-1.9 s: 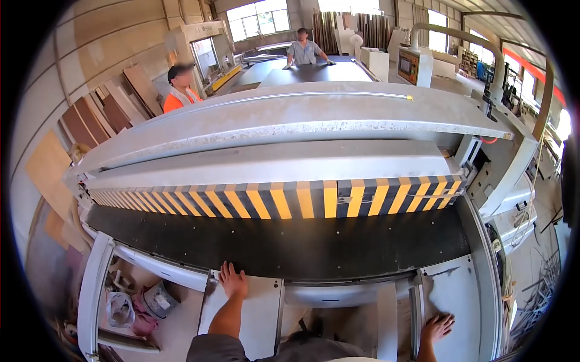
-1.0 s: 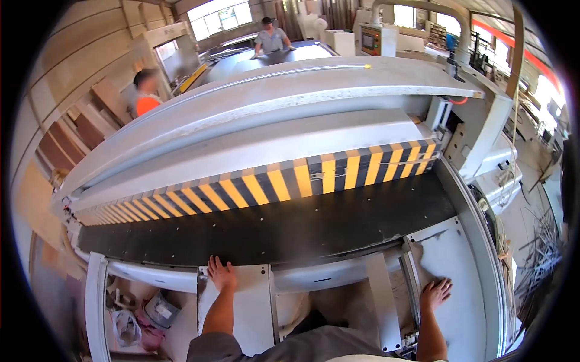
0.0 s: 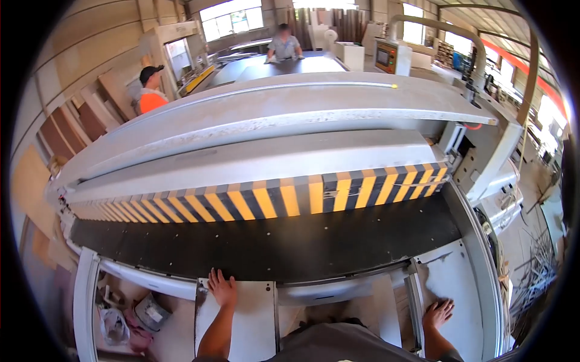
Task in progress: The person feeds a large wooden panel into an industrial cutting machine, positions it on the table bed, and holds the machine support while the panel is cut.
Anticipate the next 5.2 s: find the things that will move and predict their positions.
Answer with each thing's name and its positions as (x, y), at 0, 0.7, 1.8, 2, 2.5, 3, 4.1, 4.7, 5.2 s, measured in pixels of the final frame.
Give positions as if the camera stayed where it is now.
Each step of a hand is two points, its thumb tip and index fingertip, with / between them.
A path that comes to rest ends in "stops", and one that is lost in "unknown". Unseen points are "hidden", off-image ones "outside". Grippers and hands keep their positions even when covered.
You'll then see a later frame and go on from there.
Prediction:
long thin panel offcut strip: hidden hidden hidden hidden hidden hidden (328, 214) (328, 309) (345, 352)
left hand: (231, 278)/(218, 270) (231, 278)/(218, 270) (232, 278)/(221, 270) (255, 274)/(249, 263) (325, 247)/(327, 239) (362, 237)/(365, 230) (330, 225)/(323, 214) (318, 328)/(318, 332) (281, 332)/(286, 328)
right hand: (437, 304)/(450, 300) (434, 302)/(446, 299) (437, 304)/(449, 301) (437, 304)/(450, 300) (437, 302)/(450, 298) (436, 302)/(449, 297) (429, 303)/(441, 299) (436, 305)/(449, 302) (409, 334)/(411, 327)

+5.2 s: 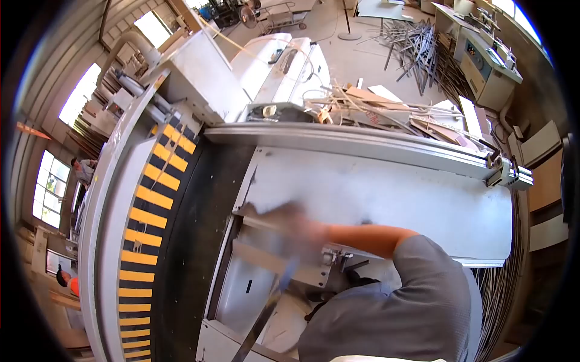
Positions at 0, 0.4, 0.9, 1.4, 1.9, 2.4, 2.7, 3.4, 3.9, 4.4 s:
long thin panel offcut strip: (263, 319) (222, 318) (445, 8) hidden hidden hidden hidden hidden hidden hidden
left hand: (227, 345)/(230, 339) (169, 321)/(171, 316) (184, 303)/(181, 298) (235, 316)/(226, 317) (232, 340)/(221, 345) (219, 361)/outside outside outside stops
right hand: (296, 248)/(295, 240) (293, 288)/(290, 293) (475, 58)/(469, 70) (374, 182)/(374, 167) (332, 192)/(331, 178) (279, 195)/(284, 176) (273, 198)/(281, 182) (272, 196)/(281, 181) stops

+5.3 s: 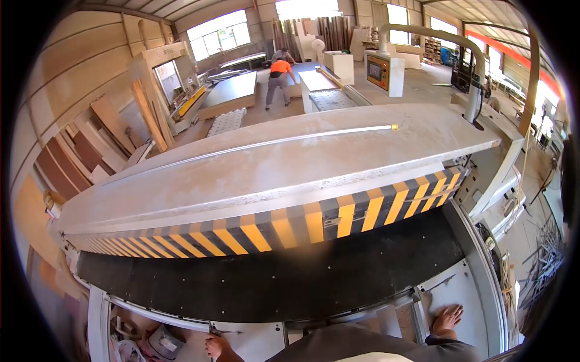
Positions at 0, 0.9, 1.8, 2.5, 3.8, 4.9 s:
left hand: (214, 335)/(210, 339) (216, 319)/(211, 324) (216, 317)/(213, 323) (209, 331)/(210, 338) stops

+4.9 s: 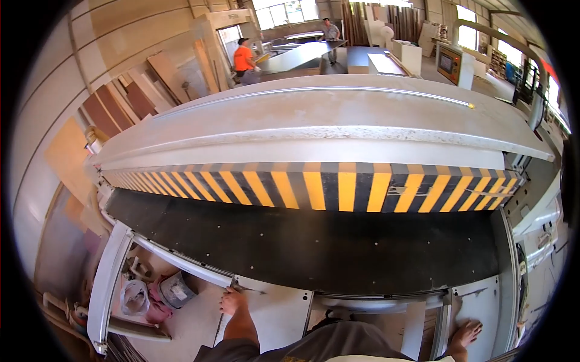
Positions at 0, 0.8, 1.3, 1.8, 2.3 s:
right hand: (470, 323)/(481, 324) (471, 322)/(481, 323) (470, 322)/(481, 323) (470, 321)/(481, 323) (460, 349)/(476, 344)

